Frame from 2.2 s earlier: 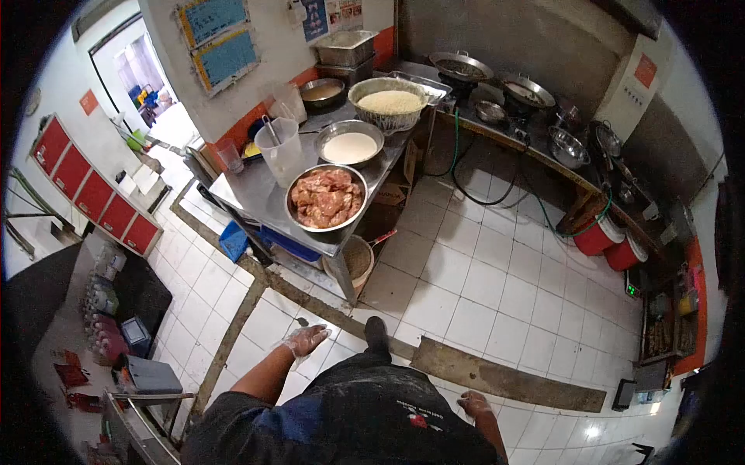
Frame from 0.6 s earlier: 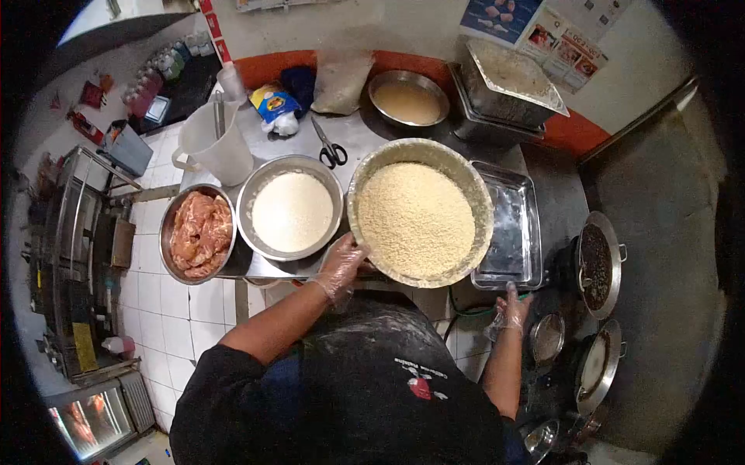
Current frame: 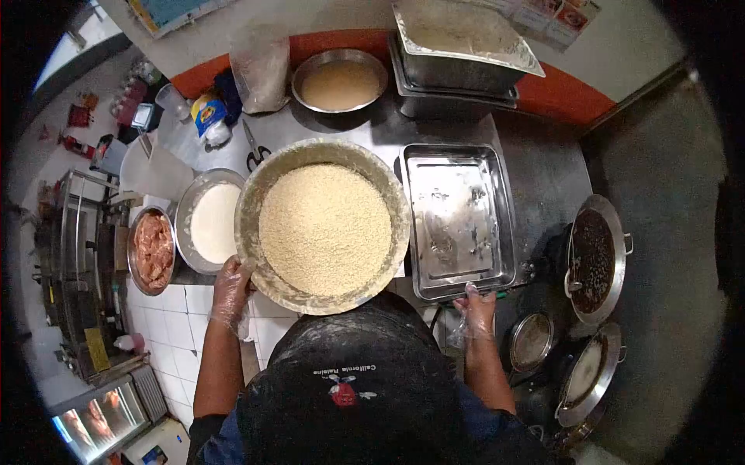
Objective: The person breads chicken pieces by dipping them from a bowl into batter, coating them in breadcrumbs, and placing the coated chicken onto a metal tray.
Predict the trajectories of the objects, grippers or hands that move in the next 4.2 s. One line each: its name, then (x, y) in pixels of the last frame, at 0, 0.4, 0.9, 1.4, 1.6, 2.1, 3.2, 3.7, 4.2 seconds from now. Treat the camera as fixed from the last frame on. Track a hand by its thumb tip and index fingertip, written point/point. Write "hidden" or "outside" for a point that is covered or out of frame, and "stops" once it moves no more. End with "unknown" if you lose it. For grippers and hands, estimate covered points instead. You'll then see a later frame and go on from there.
rectangular metal tray: (458, 219) (442, 213) stops
chicken piece: hidden hidden (132, 255) (134, 249) (116, 249) (112, 243) (208, 219) (205, 228) (207, 238)
left hand: (251, 262)/(256, 260) (194, 275)/(205, 269) (135, 273)/(136, 270) (123, 270)/(116, 260) (118, 259)/(112, 240) (117, 245)/(124, 234) (118, 257)/(123, 244) (120, 260)/(125, 247) (120, 265)/(126, 251)
right hand: (471, 285)/(487, 280) (476, 280)/(483, 275) (141, 258)/(140, 244) (144, 244)/(143, 237) (135, 244)/(132, 240) (117, 247)/(120, 227) (222, 223)/(222, 218) (222, 215)/(219, 211) (220, 225)/(221, 225)

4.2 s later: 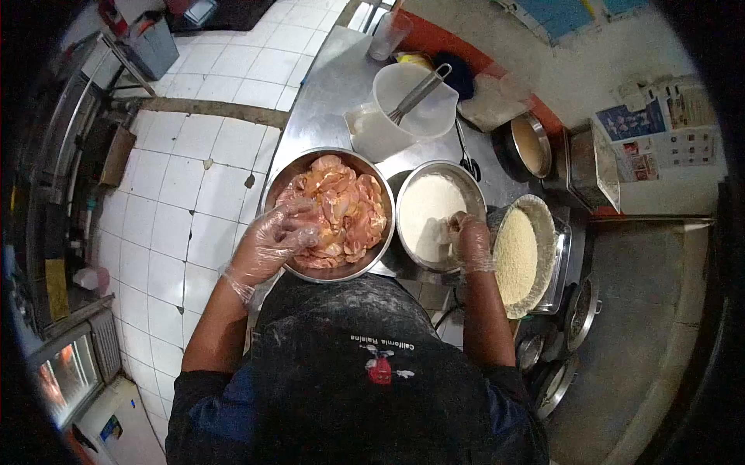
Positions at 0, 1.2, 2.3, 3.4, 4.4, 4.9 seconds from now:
chicken piece: (440, 232) (535, 234) (537, 259) (525, 245) (520, 263) hidden
left hand: (313, 232)/(312, 207) (443, 269)/(450, 247) (526, 280)/(523, 256) (516, 261)/(514, 233) (512, 288)/(521, 251) (515, 284)/(514, 244)
right hand: (455, 225)/(453, 224) (541, 229)/(543, 228) (531, 278)/(541, 247) (520, 258)/(526, 242) (517, 261)/(517, 241) (521, 269)/(512, 261)

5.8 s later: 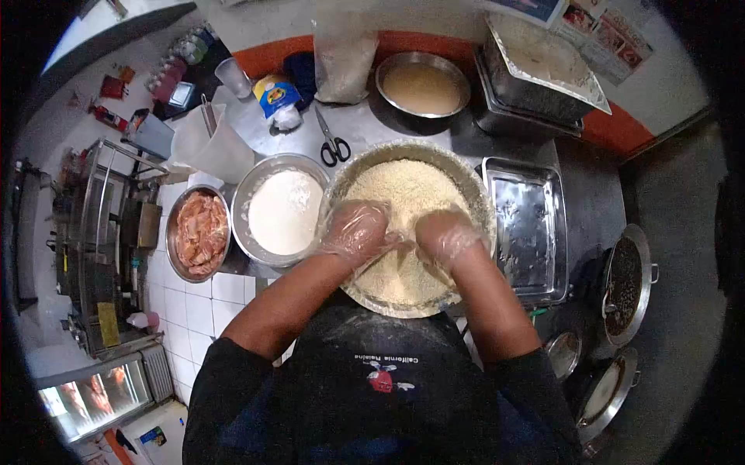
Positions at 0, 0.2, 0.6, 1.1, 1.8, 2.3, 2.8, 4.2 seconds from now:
chicken piece: hidden hidden (424, 229) (413, 231) (524, 175) (500, 182) (503, 178) hidden
left hand: (396, 247)/(379, 216) (393, 213)/(377, 183) (405, 223)/(403, 194) (392, 231)/(400, 198) (382, 237)/(386, 226) (395, 243)/(396, 233) (379, 228)/(393, 221) (157, 240)/(159, 220)
right hand: (428, 242)/(423, 233) (430, 249)/(427, 239) (454, 262)/(454, 237) (425, 251)/(427, 234) (534, 164)/(527, 166) (514, 180)/(519, 185) (480, 234)/(477, 233) (173, 215)/(173, 208)

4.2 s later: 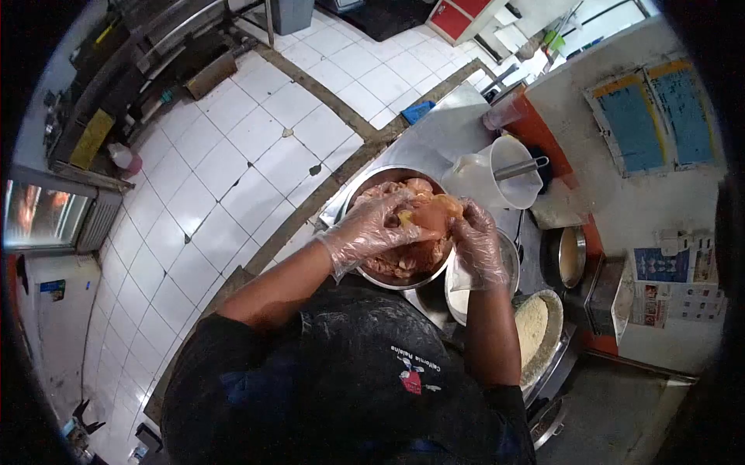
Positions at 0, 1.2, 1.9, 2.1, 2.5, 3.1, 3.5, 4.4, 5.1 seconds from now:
chicken piece: (431, 215) (447, 246) (476, 269) (473, 282) (475, 289) (513, 285) (518, 291) (557, 334) (528, 328)
left hand: (420, 232)/(414, 194) (423, 209)/(421, 176) (399, 224)/(401, 197) (398, 224)/(399, 200) (400, 227)/(404, 205) (401, 228)/(404, 214) (398, 217)/(404, 216) (483, 286)/(484, 269) (499, 373)/(512, 336)
right hand: (446, 219)/(444, 206) (467, 246)/(471, 242) (478, 279)/(475, 280) (487, 286)/(487, 281) (484, 285)/(487, 285) (536, 293)/(540, 290) (540, 296)/(544, 293) (570, 338)/(575, 334) (499, 368)/(527, 349)

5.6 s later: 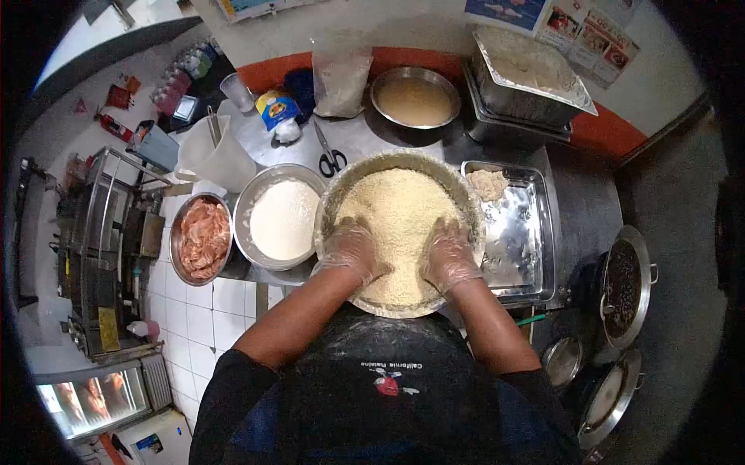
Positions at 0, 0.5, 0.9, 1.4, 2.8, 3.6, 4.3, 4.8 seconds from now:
chicken piece: (400, 216) (401, 221) (401, 219) hidden hidden hidden (421, 221) (430, 218)
left hand: (387, 269)/(358, 212) (393, 230)/(370, 209) (393, 242)/(389, 216) (390, 285)/(369, 262) (385, 291)/(383, 238) (385, 246)/(366, 219) (412, 236)/(422, 207) (370, 264)/(363, 214)
right hand: (428, 256)/(439, 216) (415, 232)/(428, 205) (406, 233)/(405, 206) (423, 269)/(432, 247) (410, 233)/(409, 228) (423, 249)/(420, 243) (429, 245)/(434, 215) (442, 220)/(443, 209)

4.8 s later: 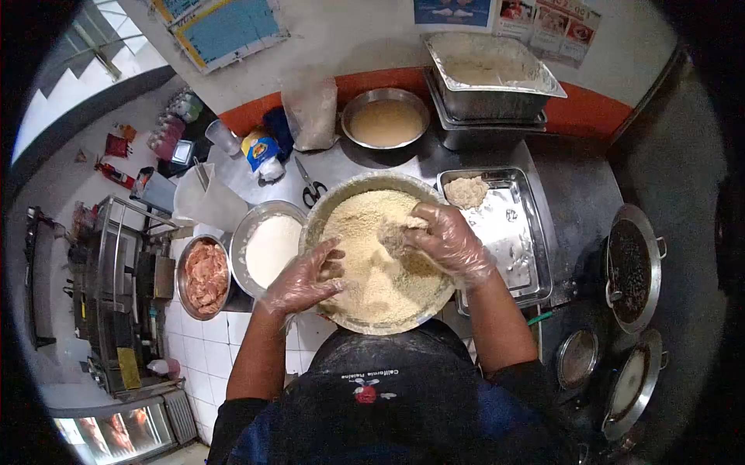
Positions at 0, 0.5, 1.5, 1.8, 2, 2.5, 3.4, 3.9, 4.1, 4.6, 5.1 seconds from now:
chicken piece: (400, 236) (467, 201) hidden hidden hidden hidden hidden hidden hidden hidden hidden
chicken piece: hidden hidden hidden (195, 278) (195, 275) (168, 271) (174, 282) (160, 276) (171, 280) (179, 280) (284, 238)
left hand: (346, 287)/(337, 241) (332, 291)/(342, 262) (166, 310)/(190, 293) (153, 307)/(170, 294) (157, 298)/(176, 286) (169, 278)/(173, 264) (176, 291)/(176, 274) (164, 281)/(163, 267) (171, 282)/(170, 267) (175, 284)/(176, 268) (174, 292)/(178, 276)
right hand: (408, 236)/(408, 226) (473, 197)/(474, 192) (269, 286)/(265, 265) (203, 288)/(200, 281) (208, 286)/(206, 281) (173, 269)/(177, 263) (183, 285)/(186, 278) (166, 276)/(169, 268) (179, 281)/(184, 272) (186, 272)/(186, 267) (293, 243)/(296, 242)

